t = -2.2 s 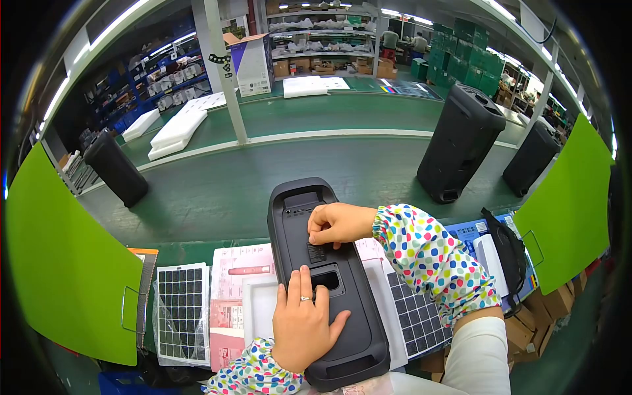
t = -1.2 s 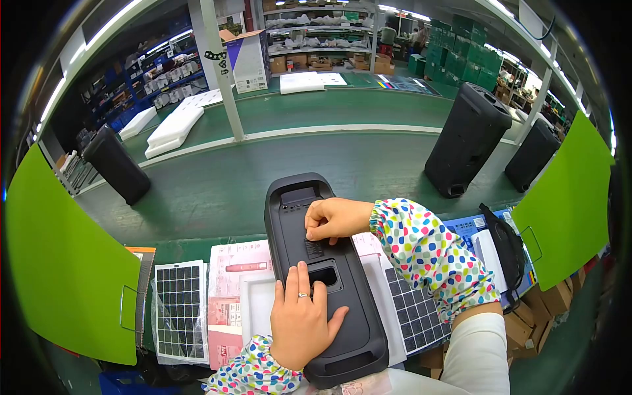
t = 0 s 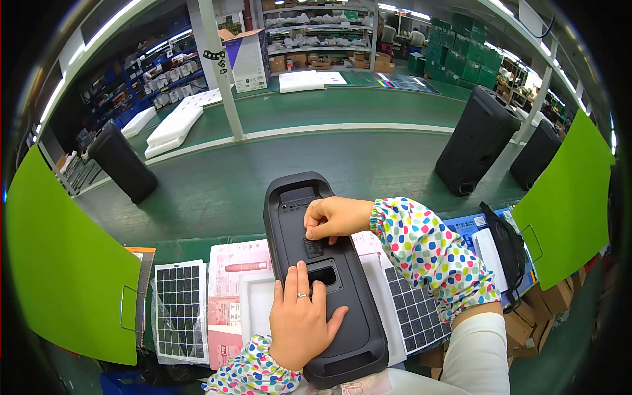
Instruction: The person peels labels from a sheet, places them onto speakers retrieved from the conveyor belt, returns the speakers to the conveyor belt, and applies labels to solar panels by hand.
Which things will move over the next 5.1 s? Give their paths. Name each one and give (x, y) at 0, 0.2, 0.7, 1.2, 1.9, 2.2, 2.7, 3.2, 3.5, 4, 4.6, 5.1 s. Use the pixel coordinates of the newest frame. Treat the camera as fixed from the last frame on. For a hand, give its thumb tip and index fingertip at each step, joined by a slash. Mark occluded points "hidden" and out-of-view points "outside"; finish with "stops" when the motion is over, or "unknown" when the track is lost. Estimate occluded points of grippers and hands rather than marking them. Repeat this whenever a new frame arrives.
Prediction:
black portable speaker: (322, 276) (322, 276) (322, 276) (322, 276) (322, 276) (322, 276) (322, 276) (322, 276) (324, 275) (329, 275) (365, 120) (410, 134)
small black label: (312, 247) (312, 247) (312, 247) (313, 249) hidden hidden hidden hidden (406, 145) stops

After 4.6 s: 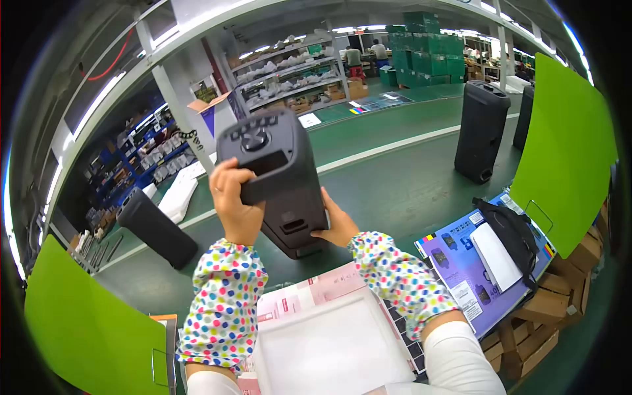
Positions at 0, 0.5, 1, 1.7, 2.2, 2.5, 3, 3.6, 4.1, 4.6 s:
black portable speaker: (281, 188) (369, 172) stops
small black label: hidden hidden (411, 274) (414, 274) (413, 275) (419, 275) (422, 263) (422, 257) stops
left hand: (257, 186)/(250, 178) (276, 186)/(262, 156) (401, 299)/(403, 279) (395, 280)/(396, 275) (391, 284)/(394, 275) (390, 284)/(392, 276) (390, 286)/(392, 276) (395, 284)/(393, 277) (397, 282)/(394, 277) (393, 284)/(399, 273)
right hand: (314, 235)/(326, 189) (365, 252)/(361, 239) (409, 272)/(409, 266) (410, 272)/(411, 270) (411, 272)/(411, 270) (414, 274)/(416, 271) (416, 269)/(421, 249) (421, 268)/(423, 250) stops

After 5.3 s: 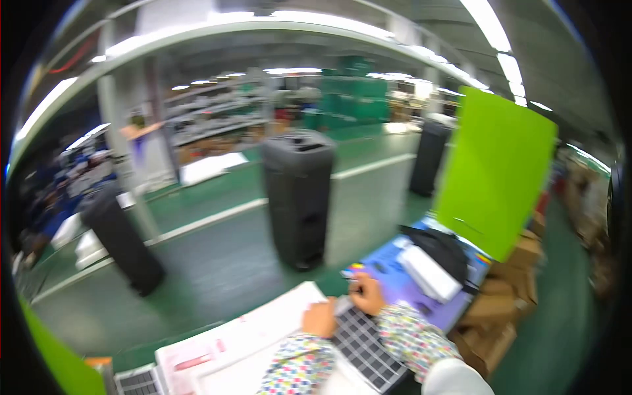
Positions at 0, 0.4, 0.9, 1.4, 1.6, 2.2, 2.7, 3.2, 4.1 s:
small black label: (354, 282) (352, 285) (353, 284) (345, 282) (342, 281) (332, 278) (332, 288) (338, 284) (343, 285)
left hand: (329, 317)/(331, 301) (327, 312)/(332, 301) (328, 309)/(328, 299) outside outside outside outside outside outside
right hand: (353, 290)/(355, 284) (350, 293)/(350, 277) (348, 293)/(349, 276) (348, 294)/(341, 276) (346, 290)/(337, 274) (346, 296)/(336, 277) (339, 316)/(336, 290) (342, 315)/(344, 288) (346, 314)/(348, 288)

